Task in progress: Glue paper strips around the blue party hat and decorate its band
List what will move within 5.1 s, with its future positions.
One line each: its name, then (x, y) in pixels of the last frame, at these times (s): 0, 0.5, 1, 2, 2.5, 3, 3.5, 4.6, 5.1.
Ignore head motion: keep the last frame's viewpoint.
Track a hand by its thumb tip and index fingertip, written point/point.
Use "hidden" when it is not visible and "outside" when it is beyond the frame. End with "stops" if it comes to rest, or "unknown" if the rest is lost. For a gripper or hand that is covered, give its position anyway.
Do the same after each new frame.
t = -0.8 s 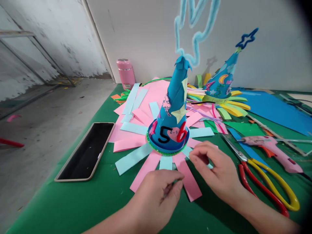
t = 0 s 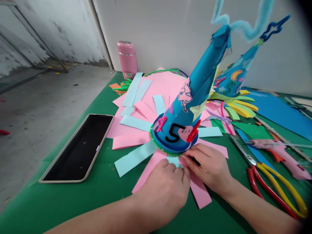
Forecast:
left hand: (178, 185)/(186, 169) (177, 186)/(186, 170) (177, 187)/(186, 169) (176, 184)/(184, 171) (178, 180)/(186, 166) (185, 151)/(195, 162) (177, 149)/(196, 159) (212, 185)/(204, 196) (160, 151)/(156, 154)
right hand: (185, 156)/(184, 156) (187, 155)/(186, 157) (187, 154)/(189, 157) (191, 164)/(180, 157) (199, 163)/(190, 153) (227, 161)/(220, 152) (197, 189)/(188, 185) (211, 187)/(204, 179) (277, 108)/(261, 124)

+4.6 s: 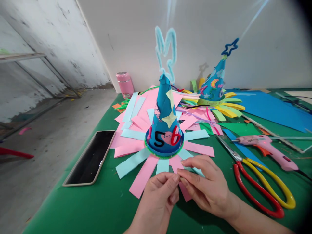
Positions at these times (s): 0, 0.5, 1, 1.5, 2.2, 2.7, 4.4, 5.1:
pink hot glue gun: (266, 145) (266, 145) (266, 145) (266, 145) (266, 145) (266, 145) (266, 145) (247, 156)
left hand: (182, 175)/(180, 186) (146, 154)/(145, 157) (137, 156)/(137, 162) (146, 165)/(148, 171) (112, 152)/(114, 150) (103, 153)/(105, 150) (173, 175)/(174, 179) (175, 179)/(175, 188)
right hand: (187, 179)/(178, 172) (210, 115)/(210, 125) (182, 135)/(179, 128) (172, 156)/(174, 154) (160, 127)/(155, 101) unknown

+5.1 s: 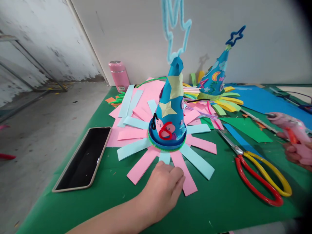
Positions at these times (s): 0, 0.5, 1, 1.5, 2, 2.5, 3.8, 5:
pink hot glue gun: (249, 149) (231, 160) (209, 161) (204, 160) (206, 161) (207, 161) (269, 129) (261, 133)
left hand: (181, 176)/(180, 184) (179, 185)/(177, 192) (177, 188)/(177, 192) (176, 189)/(177, 192) (176, 188)/(176, 195) (176, 189)/(176, 195) (178, 176)/(180, 182) (174, 162)/(174, 175)

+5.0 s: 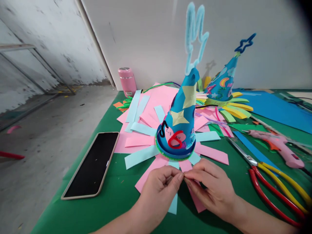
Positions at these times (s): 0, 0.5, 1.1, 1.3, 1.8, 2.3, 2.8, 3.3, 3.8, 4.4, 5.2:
left hand: (186, 173)/(185, 187) (182, 180)/(185, 196) (178, 185)/(185, 179) (179, 187)/(184, 185) (178, 192)/(184, 183) (178, 195)/(185, 181) (178, 195)/(186, 178) (177, 195)/(185, 179) (177, 193)/(185, 180) stops
right hand: (189, 180)/(184, 178) (187, 181)/(184, 180) (189, 162)/(188, 163) (185, 164)/(184, 166) (183, 161)/(182, 163) (182, 162)/(181, 161) (186, 159)/(194, 158) (183, 159)/(192, 155) (183, 158)/(192, 153) (183, 158)/(191, 152) (195, 150)/(203, 146)

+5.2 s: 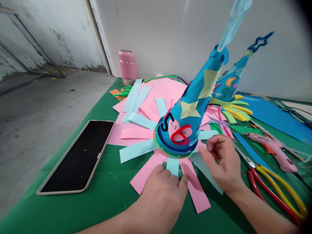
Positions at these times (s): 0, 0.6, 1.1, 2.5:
blue party hat with pink and light blue paper strips: (187, 113) (187, 113) (187, 113) (199, 116)
left hand: (175, 191)/(184, 177) (198, 180)/(201, 181) (200, 173)/(214, 186) outside
right hand: (200, 148)/(208, 144) (268, 165)/(261, 159) (246, 156)/(241, 137) (193, 116)/(203, 88)

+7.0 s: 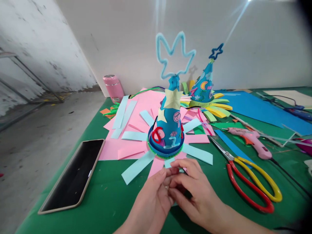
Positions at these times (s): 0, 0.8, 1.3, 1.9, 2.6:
left hand: (169, 167)/(178, 169) (182, 182)/(180, 195) (181, 188)/(182, 197) (179, 189)/(178, 198) (175, 191)/(173, 200)
right hand: (176, 188)/(173, 189) (190, 188)/(182, 182) (173, 158)/(177, 161) (191, 148)/(192, 153) (258, 162)/(263, 155)

